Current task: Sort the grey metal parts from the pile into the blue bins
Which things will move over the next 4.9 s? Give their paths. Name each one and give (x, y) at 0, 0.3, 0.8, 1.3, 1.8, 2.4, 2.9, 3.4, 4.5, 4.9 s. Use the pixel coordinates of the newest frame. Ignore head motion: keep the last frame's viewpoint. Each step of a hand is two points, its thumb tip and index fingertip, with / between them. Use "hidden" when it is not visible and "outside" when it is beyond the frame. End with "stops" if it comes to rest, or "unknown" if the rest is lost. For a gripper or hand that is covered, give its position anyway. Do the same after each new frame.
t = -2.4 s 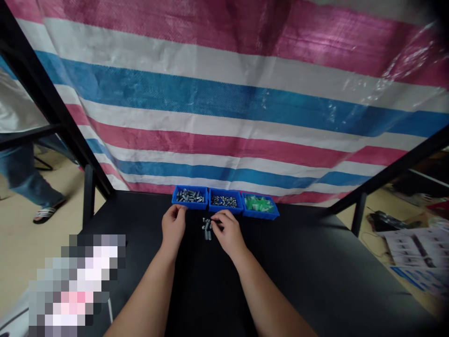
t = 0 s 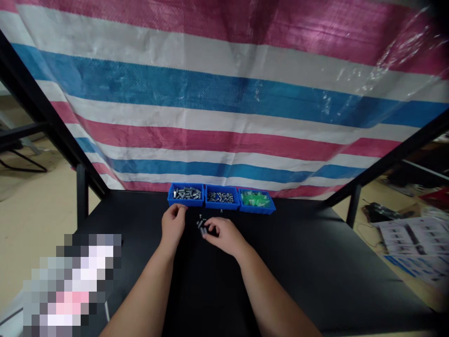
grey metal sleeve: (200, 224) (200, 224) (200, 224) (200, 224) (200, 224) (200, 224) (200, 224) (200, 224) (204, 200) hidden
right hand: (207, 233)/(206, 225) (215, 236)/(208, 236) (208, 218)/(209, 204) (222, 221)/(217, 221) (216, 217)/(214, 214) (216, 235)/(211, 235) (215, 241)/(212, 242) (219, 213)/(220, 204) (207, 219)/(206, 207) (206, 224)/(198, 219)

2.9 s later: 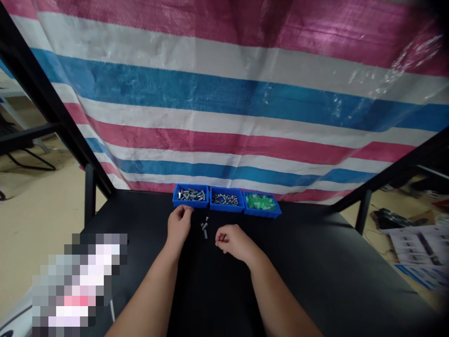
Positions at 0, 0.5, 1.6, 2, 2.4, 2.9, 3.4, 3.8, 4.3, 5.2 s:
grey metal sleeve: (206, 234) (206, 234) (206, 234) (206, 234) (206, 234) (206, 234) (206, 234) (206, 239) (219, 243) hidden
grey metal sleeve: (204, 226) (204, 226) (209, 202) hidden hidden hidden hidden hidden hidden hidden
left hand: (191, 208)/(193, 212) (191, 208)/(194, 212) (191, 208)/(193, 212) (192, 208)/(194, 212) (193, 208)/(195, 212) (193, 209)/(195, 212) (193, 208)/(195, 213) (193, 209)/(195, 213) (192, 208)/(194, 212) (194, 211)/(192, 200)
right hand: (219, 244)/(217, 245) (224, 216)/(225, 206) (212, 221)/(211, 209) (211, 226)/(203, 221) (220, 216)/(216, 206) (203, 231)/(194, 226) (219, 218)/(218, 203) (211, 241)/(203, 239) (219, 249)/(216, 249) (227, 218)/(230, 205)

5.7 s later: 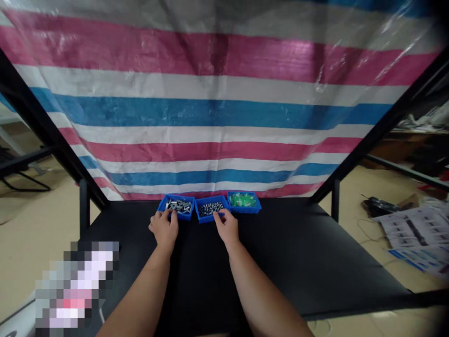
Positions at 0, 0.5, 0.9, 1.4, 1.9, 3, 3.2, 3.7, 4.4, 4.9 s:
blue plastic bin: (177, 207) (175, 223) (172, 253) (170, 266) (169, 246) (171, 235) (173, 233) (176, 230) stops
blue plastic bin: (213, 209) (219, 221) (241, 241) (276, 245) stops
pile of grey metal parts: (178, 207) (177, 222) (174, 251) (171, 265) (172, 245) (174, 234) (177, 233) (184, 238) hidden hidden
bunch of small metal screws: (211, 209) (218, 221) (239, 240) (274, 244) stops
left hand: (174, 211)/(174, 211) (172, 226)/(170, 226) (166, 257)/(154, 252) (164, 265)/(154, 272) (170, 252)/(162, 256) (176, 247)/(146, 233) (182, 250)/(150, 232) (186, 252)/(171, 235) (186, 252)/(172, 230) (183, 251)/(169, 231)
right hand: (215, 213)/(217, 214) (226, 224)/(226, 224) (249, 250)/(250, 247) (282, 258)/(287, 256) (176, 280)/(193, 236) (177, 255)/(189, 220) (180, 253)/(190, 221) (185, 249)/(191, 221) stops

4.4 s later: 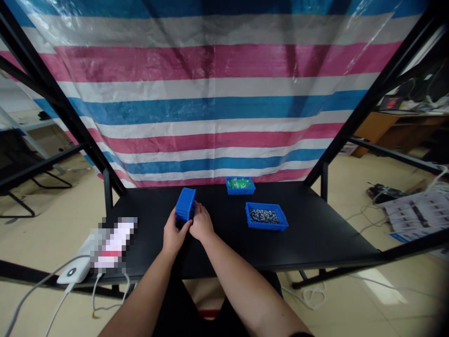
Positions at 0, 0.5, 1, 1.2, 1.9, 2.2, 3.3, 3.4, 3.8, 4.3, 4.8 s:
blue plastic bin: (185, 205) (184, 205) (173, 202) (163, 203) (163, 206) (168, 207) (163, 211) stops
blue plastic bin: (266, 216) (266, 216) (266, 216) (266, 216) (266, 216) (266, 216) (266, 216) (266, 216) (266, 216) (264, 217) (229, 212)
pile of grey metal parts: hidden hidden (187, 221) (186, 221) (196, 222) (205, 225) (211, 226) (211, 226) (217, 225) (214, 226) (211, 231)
bunch of small metal screws: (265, 216) (265, 216) (265, 216) (265, 216) (265, 216) (265, 216) (265, 216) (265, 216) (265, 216) (263, 217) (229, 215)
left hand: (190, 221)/(178, 206) (188, 220)/(176, 206) (182, 217)/(167, 207) (176, 215)/(160, 209) (172, 214)/(158, 209) (175, 214)/(162, 209) (163, 215)/(146, 214) (165, 218)/(149, 213) (216, 233)/(217, 226) (212, 238)/(207, 231) (215, 241)/(204, 211)
right hand: (190, 222)/(195, 201) (188, 223)/(194, 203) (184, 227)/(185, 208) (181, 228)/(182, 213) (192, 226)/(198, 219) (200, 231)/(205, 218) (264, 233)/(267, 227) (273, 231)/(281, 224) (279, 229)/(290, 223) (272, 228)/(276, 226) (237, 226)/(237, 225)

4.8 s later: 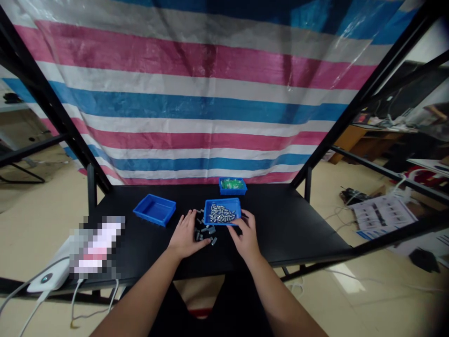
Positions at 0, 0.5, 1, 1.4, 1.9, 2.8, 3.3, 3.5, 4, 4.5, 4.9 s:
blue plastic bin: (222, 212) (215, 212) (217, 210) (244, 207) (253, 210) (250, 208) (242, 212) (241, 207) (219, 200) (195, 214) (202, 207)
pile of grey metal parts: (205, 230) (205, 230) (205, 230) (209, 225) (212, 220) (220, 224) (222, 225) (219, 222) (195, 229) stops
bunch of small metal screws: (222, 214) (214, 213) (210, 217) (234, 210) (241, 208) (241, 208) (236, 213) (236, 209) (212, 208) hidden hidden
left hand: (208, 241)/(197, 210) (208, 240)/(199, 211) (207, 236)/(201, 214) (210, 241)/(202, 210) (228, 246)/(231, 214) (217, 236)/(211, 207) (213, 217)/(208, 203) (210, 226)/(202, 207) (211, 239)/(191, 208) (201, 230)/(176, 212) (203, 239)/(177, 218)
right hand: (231, 226)/(231, 225) (224, 226)/(220, 225) (225, 225)/(221, 224) (250, 220)/(251, 220) (257, 219)/(259, 219) (254, 222)/(256, 222) (246, 229)/(245, 227) (244, 223)/(243, 222) (224, 216)/(222, 216) (204, 232)/(202, 234) (212, 223)/(211, 223)

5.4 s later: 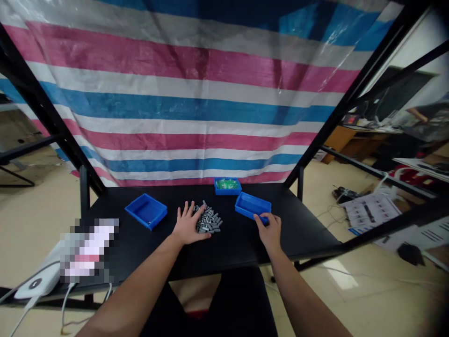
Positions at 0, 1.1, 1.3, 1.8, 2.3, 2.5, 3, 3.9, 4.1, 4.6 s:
pile of grey metal parts: (208, 220) (195, 212) (196, 218) (192, 211) (193, 210) (195, 210) (207, 213) (196, 223) (195, 220) (201, 218)
left hand: (209, 236)/(204, 206) (194, 216)/(194, 207) (198, 218)/(194, 207) (205, 239)/(190, 207) (204, 233)/(185, 205) (203, 233)/(186, 206) (196, 215)/(183, 199) (197, 208)/(193, 194) (199, 205)/(195, 195) (195, 229)/(196, 209)
right hand: (256, 215)/(260, 216) (198, 225)/(198, 206) (197, 209)/(203, 193) (192, 204)/(191, 193) (191, 219)/(186, 208) (198, 229)/(196, 207) (208, 254)/(219, 218) (191, 235)/(199, 205) (191, 235)/(198, 205) (192, 238)/(196, 209)

